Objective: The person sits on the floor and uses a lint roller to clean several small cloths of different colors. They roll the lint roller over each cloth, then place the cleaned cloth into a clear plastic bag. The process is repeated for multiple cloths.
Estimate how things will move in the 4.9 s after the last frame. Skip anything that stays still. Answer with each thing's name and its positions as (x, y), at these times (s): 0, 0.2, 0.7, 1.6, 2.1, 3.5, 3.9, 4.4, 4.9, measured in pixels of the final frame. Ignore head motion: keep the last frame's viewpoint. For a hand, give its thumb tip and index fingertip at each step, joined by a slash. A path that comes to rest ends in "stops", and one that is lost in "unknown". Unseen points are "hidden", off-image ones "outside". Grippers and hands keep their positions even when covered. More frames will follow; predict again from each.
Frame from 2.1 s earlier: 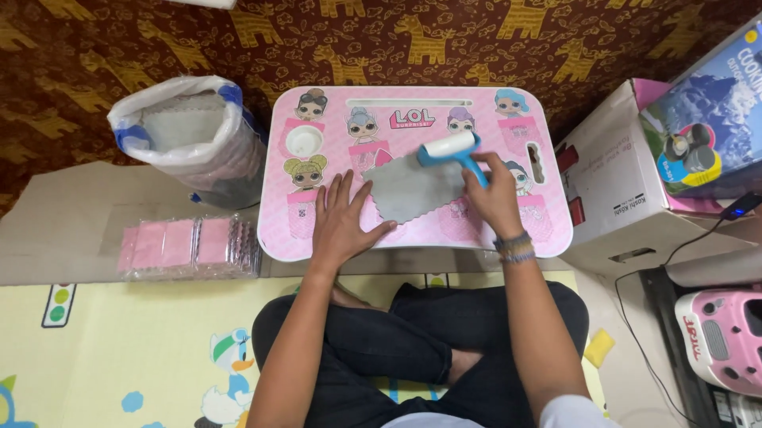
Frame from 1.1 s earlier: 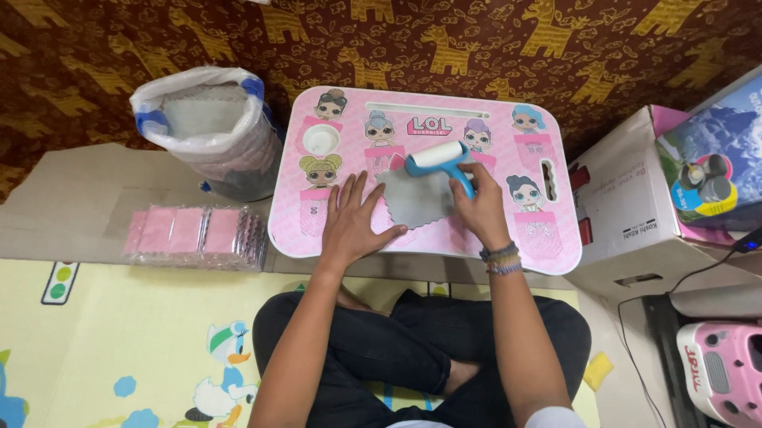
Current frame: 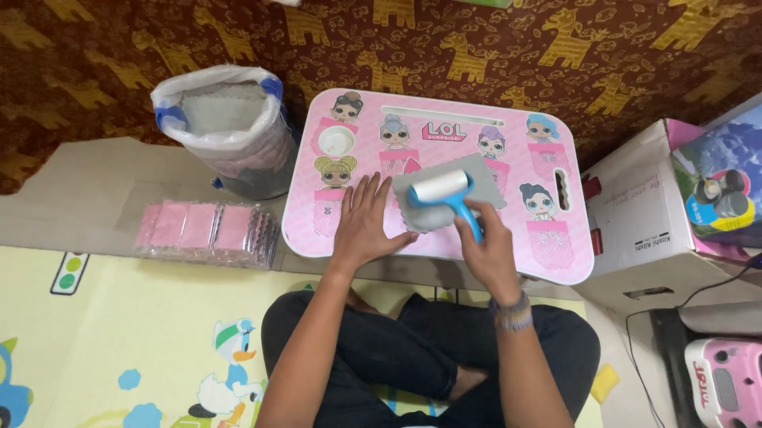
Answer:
blue and white lint roller: (446, 195) (440, 218) (420, 182) (409, 184) (415, 197) (446, 189) (481, 231) (456, 167) (486, 227)
left hand: (417, 240)/(390, 180) (416, 245)/(386, 174) (404, 211)/(371, 167) (376, 193)/(357, 165) (376, 194)/(357, 166) (420, 237)/(388, 177) (417, 236)/(394, 187) stops
right hand: (460, 219)/(463, 204) (454, 242)/(456, 226) (431, 205)/(435, 190) (419, 203)/(422, 190) (426, 222)/(428, 206) (458, 213)/(462, 199) (497, 260)/(499, 242) (467, 186)/(470, 175) (503, 256)/(506, 239)

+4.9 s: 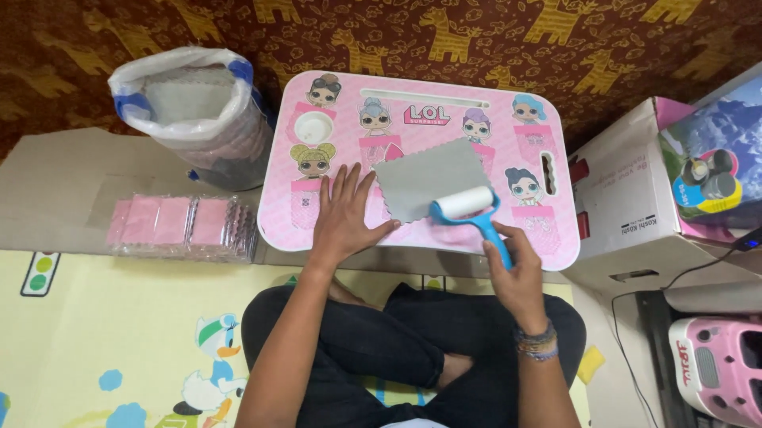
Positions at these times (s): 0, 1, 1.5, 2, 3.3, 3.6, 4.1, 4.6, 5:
blue and white lint roller: (472, 215) (493, 202) (473, 142) (476, 147) outside outside outside stops
gray and purple scalloped cloth: (432, 180) (432, 180) (432, 180) (432, 180) (432, 180) (432, 180) (432, 180) (469, 204) (455, 208)
left hand: (400, 226)/(374, 175) (399, 225)/(374, 172) (400, 224)/(374, 172) (401, 225)/(374, 172) (390, 208)/(368, 175) (388, 204)/(368, 172) (386, 204)/(365, 173) (430, 261)/(427, 211) (430, 241)/(439, 231)
right hand: (489, 245)/(492, 227) (510, 230)/(513, 212) (484, 160)/(487, 147) (481, 168)/(487, 153) outside outside (453, 106)/(443, 94) (471, 254)/(483, 232) (479, 267)/(472, 236)

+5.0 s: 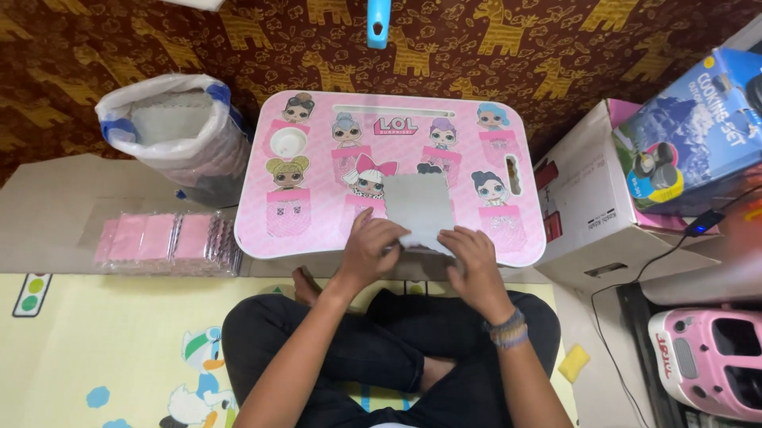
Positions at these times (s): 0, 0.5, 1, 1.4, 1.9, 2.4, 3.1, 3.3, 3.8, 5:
blue and white lint roller: (379, 14) (379, 14) (379, 14) (379, 14) (379, 14) (379, 14) (379, 14) (379, 14) (379, 14) (441, 198)
gray and purple scalloped cloth: (419, 212) (414, 197) (415, 197) (414, 195) (415, 197) (410, 193) (414, 196) (416, 195) (415, 203) (415, 203)
left hand: (401, 246)/(408, 235) (395, 205)/(381, 177) (395, 206)/(389, 186) (393, 202)/(390, 186) (390, 203)/(388, 189) (399, 214)/(387, 183) (404, 216)/(397, 193) (401, 214)/(395, 201) (402, 220)/(392, 215) (396, 217)/(390, 213)
right hand: (449, 268)/(439, 238) (442, 199)/(448, 177) (439, 201)/(438, 191) (439, 201)/(437, 192) (439, 201)/(438, 193) (441, 187)/(429, 180) (434, 189)/(443, 172) (437, 188)/(444, 174) (439, 136)/(440, 128) (451, 225)/(441, 221)

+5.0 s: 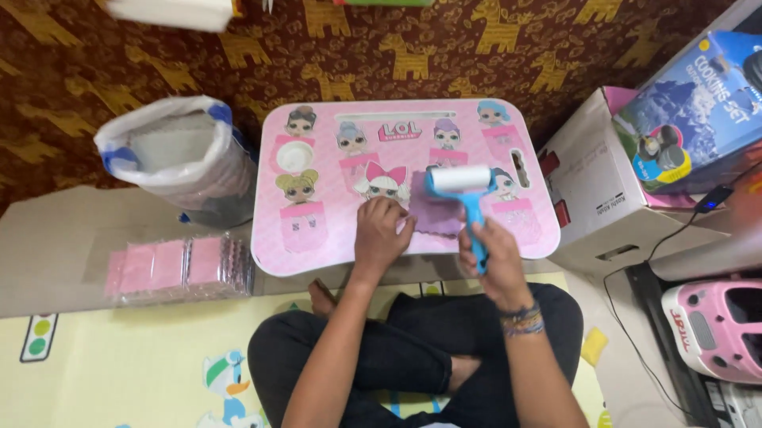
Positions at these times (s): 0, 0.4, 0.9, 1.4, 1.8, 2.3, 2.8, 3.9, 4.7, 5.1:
blue and white lint roller: (466, 197) (455, 188) (464, 246) (440, 208) (452, 231) (458, 203) (452, 193) (422, 197) (443, 178) (458, 229)
left hand: (411, 220)/(405, 216) (411, 219)/(404, 215) (410, 217)/(403, 215) (394, 201)/(388, 196) (399, 205)/(392, 199) (436, 244)/(429, 231) (432, 238)/(422, 228) (376, 196)/(375, 188) (406, 224)/(398, 193) (401, 220)/(394, 194)
right hand: (473, 223)/(461, 220) (454, 208)/(446, 207) (470, 276)/(459, 271) (453, 229)/(445, 236) (469, 256)/(458, 260) (471, 225)/(459, 226) (463, 215)/(453, 216) (437, 215)/(430, 222) (450, 195)/(440, 198) (467, 254)/(456, 256)

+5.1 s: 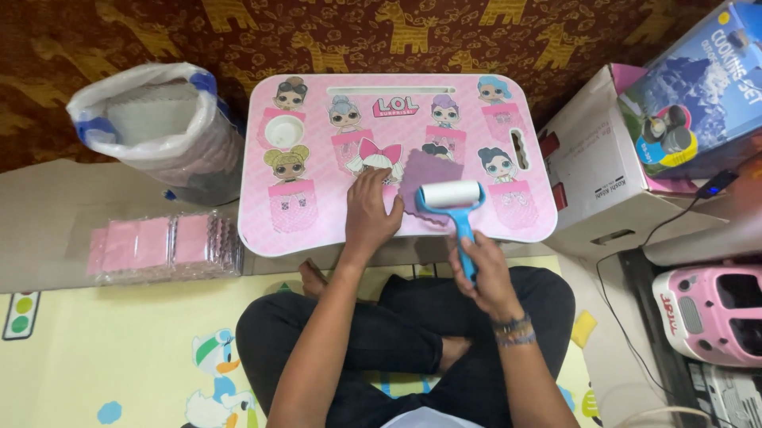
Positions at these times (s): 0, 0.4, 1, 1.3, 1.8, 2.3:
blue and white lint roller: (455, 210) (469, 224) (459, 154) (468, 137) outside outside
left hand: (396, 200)/(390, 173) (400, 198)/(391, 172) (399, 200)/(396, 180) stops
right hand: (464, 236)/(452, 239) (476, 254)/(462, 250) (460, 170)/(448, 173) (472, 143)/(461, 148) outside outside

